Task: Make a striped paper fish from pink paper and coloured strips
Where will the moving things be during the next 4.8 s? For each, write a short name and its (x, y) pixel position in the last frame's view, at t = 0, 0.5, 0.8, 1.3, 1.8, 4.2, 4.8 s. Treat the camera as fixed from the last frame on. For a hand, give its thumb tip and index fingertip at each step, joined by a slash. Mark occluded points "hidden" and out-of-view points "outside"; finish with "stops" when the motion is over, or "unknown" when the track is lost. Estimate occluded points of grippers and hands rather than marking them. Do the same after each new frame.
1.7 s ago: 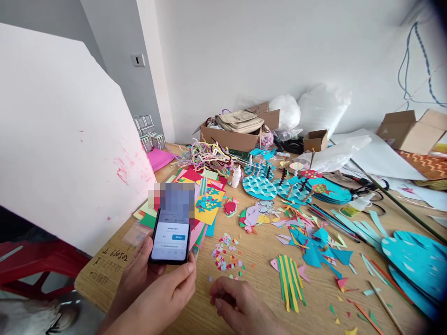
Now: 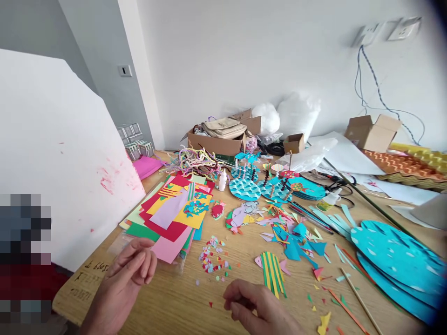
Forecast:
left hand: (146, 251)/(150, 244) (168, 253)/(172, 250) (182, 254)/(185, 250) (175, 252)/(174, 246) (162, 252)/(160, 245) unknown
right hand: (234, 310)/(224, 310) (258, 273)/(268, 309) (277, 256)/(281, 283) (257, 301)/(257, 300) (253, 314)/(257, 325) unknown

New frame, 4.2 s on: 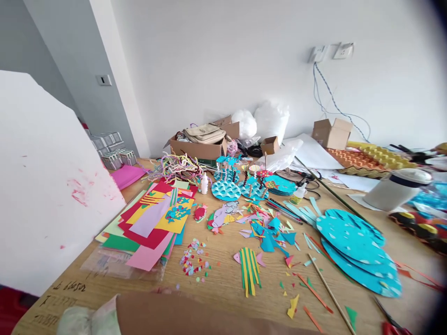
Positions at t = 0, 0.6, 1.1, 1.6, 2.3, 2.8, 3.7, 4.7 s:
pink paper fish with green and yellow stripes: (249, 267) (249, 267) (249, 267) (249, 267) (249, 267) (254, 261) (255, 248) (248, 241)

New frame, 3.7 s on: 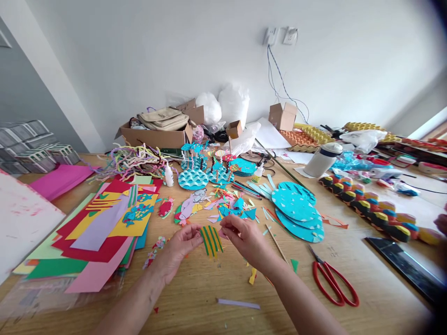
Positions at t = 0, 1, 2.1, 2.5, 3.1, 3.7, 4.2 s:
pink paper fish with green and yellow stripes: (211, 240) (201, 237) (194, 247) (192, 248) (113, 220) (92, 230) (91, 232)
left hand: (205, 236)/(205, 229) (200, 237)/(201, 224) (194, 236)/(195, 234) (195, 238)/(196, 234) (113, 214)/(115, 213) (96, 216)/(89, 220) (90, 217)/(83, 219)
right hand: (223, 229)/(220, 231) (202, 233)/(205, 234) (193, 243)/(205, 243) (191, 243)/(205, 245) (202, 259)/(206, 262) (215, 277)/(215, 281) (216, 278)/(216, 283)

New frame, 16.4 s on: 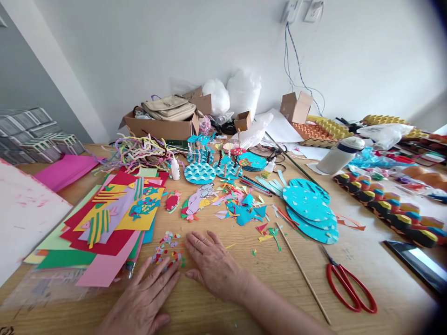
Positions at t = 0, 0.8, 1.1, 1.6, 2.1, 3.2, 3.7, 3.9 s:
pile of multicoloured paper confetti: (168, 250) (165, 252) (166, 249) (165, 244) hidden (159, 257) (160, 253) (160, 251)
left hand: (171, 308)/(185, 276) (166, 311)/(179, 279) (177, 301)/(188, 272) (179, 280)/(187, 254) (169, 261)/(175, 239) (130, 330)/(155, 294) (144, 309)/(166, 277) (153, 307)/(168, 269)
right hand: (184, 274)/(182, 244) (179, 261)/(168, 244) (203, 266)/(186, 243) (213, 267)/(192, 243) (219, 270)/(198, 245) (230, 285)/(206, 264) (230, 288)/(207, 268) (229, 288)/(206, 270)

